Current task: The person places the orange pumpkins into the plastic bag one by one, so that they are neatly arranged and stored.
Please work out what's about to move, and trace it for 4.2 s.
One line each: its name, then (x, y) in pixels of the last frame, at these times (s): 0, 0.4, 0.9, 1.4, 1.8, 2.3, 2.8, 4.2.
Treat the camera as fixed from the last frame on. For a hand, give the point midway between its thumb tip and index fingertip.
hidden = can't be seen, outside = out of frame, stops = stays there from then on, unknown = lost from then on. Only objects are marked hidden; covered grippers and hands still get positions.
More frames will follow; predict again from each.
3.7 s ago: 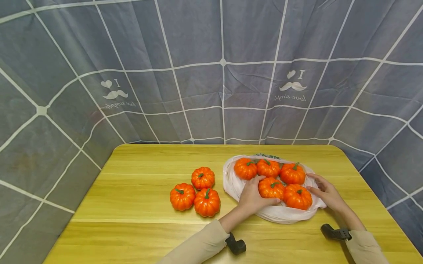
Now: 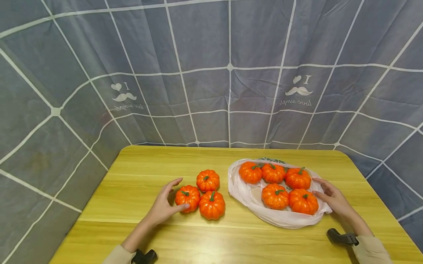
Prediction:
small orange pumpkin: (188, 198) (188, 198) (188, 198) (187, 198) (185, 199) (185, 198) (192, 193) (247, 187)
left hand: (183, 192) (186, 196) (188, 197) (187, 197) (185, 198) (185, 196) (192, 192) (247, 186)

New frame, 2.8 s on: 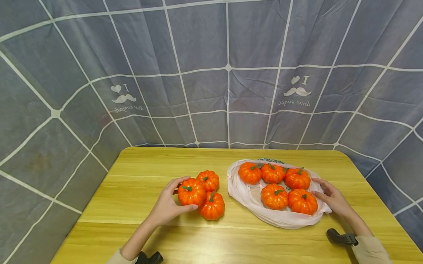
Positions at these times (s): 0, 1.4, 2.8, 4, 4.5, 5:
small orange pumpkin: (192, 193) (245, 187) (252, 191) (250, 194) stops
left hand: (192, 192) (246, 186) (251, 190) (249, 194) (249, 193) (238, 188)

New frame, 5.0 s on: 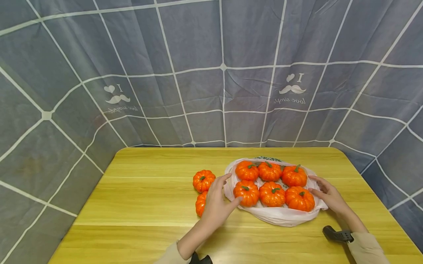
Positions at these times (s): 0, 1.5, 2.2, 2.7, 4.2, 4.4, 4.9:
long-stemmed orange pumpkin: (202, 205) (202, 205) (208, 206) (209, 207) (235, 206) (242, 204) (257, 197)
left hand: (235, 187) (206, 205) (206, 206) (207, 207) (233, 206) (240, 205) (256, 197)

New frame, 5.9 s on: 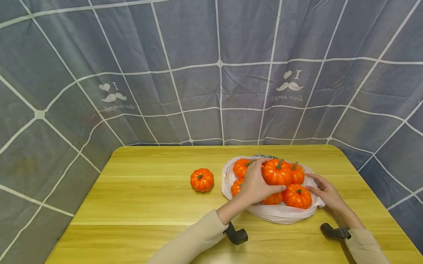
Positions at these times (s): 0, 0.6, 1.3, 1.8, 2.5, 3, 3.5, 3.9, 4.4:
long-stemmed orange pumpkin: (277, 173) (287, 169) (289, 174) (289, 174) (285, 174) stops
left hand: (276, 173) (285, 169) (286, 173) (286, 173) (281, 172) (276, 170) (265, 173) (241, 176) (208, 180)

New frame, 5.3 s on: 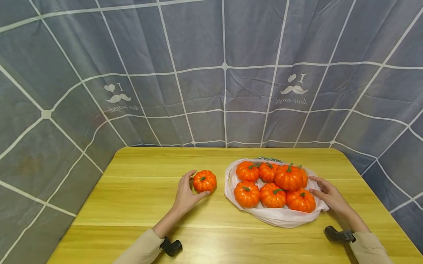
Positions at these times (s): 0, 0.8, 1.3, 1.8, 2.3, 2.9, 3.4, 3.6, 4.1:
small orange pumpkin: (205, 182) (205, 181) (205, 181) (206, 180) (211, 174) (226, 170) (244, 170) (250, 169) (263, 173)
left hand: (200, 182) (203, 181) (204, 181) (204, 180) (209, 175) (224, 170) (242, 168) (249, 168) (262, 172)

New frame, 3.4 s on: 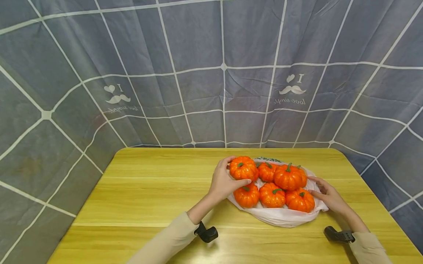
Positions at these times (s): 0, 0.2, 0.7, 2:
small orange pumpkin: (243, 169) (249, 169) (262, 173) (263, 175)
left hand: (241, 168) (248, 168) (261, 171) (261, 174)

